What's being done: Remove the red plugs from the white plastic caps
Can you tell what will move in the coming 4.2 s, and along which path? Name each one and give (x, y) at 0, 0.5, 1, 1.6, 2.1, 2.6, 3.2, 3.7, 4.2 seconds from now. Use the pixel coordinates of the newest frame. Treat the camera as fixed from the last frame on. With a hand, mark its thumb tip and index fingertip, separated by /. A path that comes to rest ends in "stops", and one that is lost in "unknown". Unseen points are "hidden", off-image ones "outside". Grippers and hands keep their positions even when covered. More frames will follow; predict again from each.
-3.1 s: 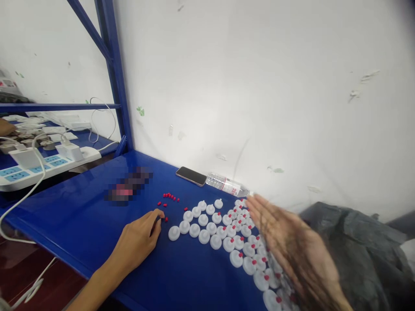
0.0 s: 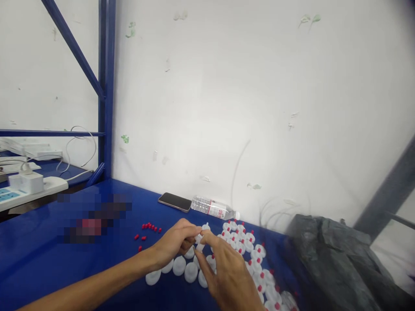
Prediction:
white plastic cap: (200, 241) (231, 208) (210, 238) stops
white plastic cap: hidden hidden hidden hidden (216, 241) (201, 246) (201, 240) (200, 244) (237, 218)
small red plug: hidden hidden hidden hidden hidden (200, 247) (197, 234) (196, 234) hidden
left hand: (204, 227)/(187, 239) (172, 192)/(162, 203) (172, 219)/(175, 221) (170, 225)/(171, 228) (172, 224)/(176, 225) (198, 251)/(194, 248) (193, 235)/(192, 243) (196, 236)/(187, 251) (178, 198)/(167, 213)
right hand: (202, 251)/(198, 238) (232, 214)/(227, 206) (223, 233)/(215, 227) (215, 241)/(211, 244) (220, 235)/(211, 231) (206, 248)/(193, 230) (198, 246)/(198, 227) (199, 246)/(195, 234) (233, 223)/(232, 213)

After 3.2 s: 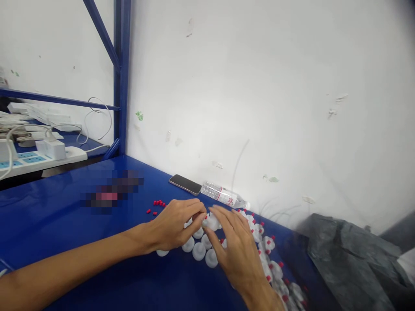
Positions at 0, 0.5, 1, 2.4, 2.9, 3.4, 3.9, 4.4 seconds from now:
white plastic cap: (211, 222) (210, 226) (250, 206) hidden hidden hidden hidden hidden
white plastic cap: hidden hidden hidden (229, 222) (215, 227) (222, 221) (233, 217) (228, 224)
left hand: (203, 217)/(201, 224) (206, 218)/(196, 230) (190, 179)/(178, 192) (181, 209)/(183, 213) (205, 219)/(202, 221) (200, 201)/(187, 218) (187, 199)/(188, 206) (185, 208)/(184, 217)
right hand: (208, 228)/(209, 209) (209, 228)/(205, 216) (245, 210)/(245, 200) (230, 222)/(224, 223) (216, 231)/(210, 222) (226, 222)/(221, 211) (235, 220)/(228, 212) (244, 220)/(242, 220)

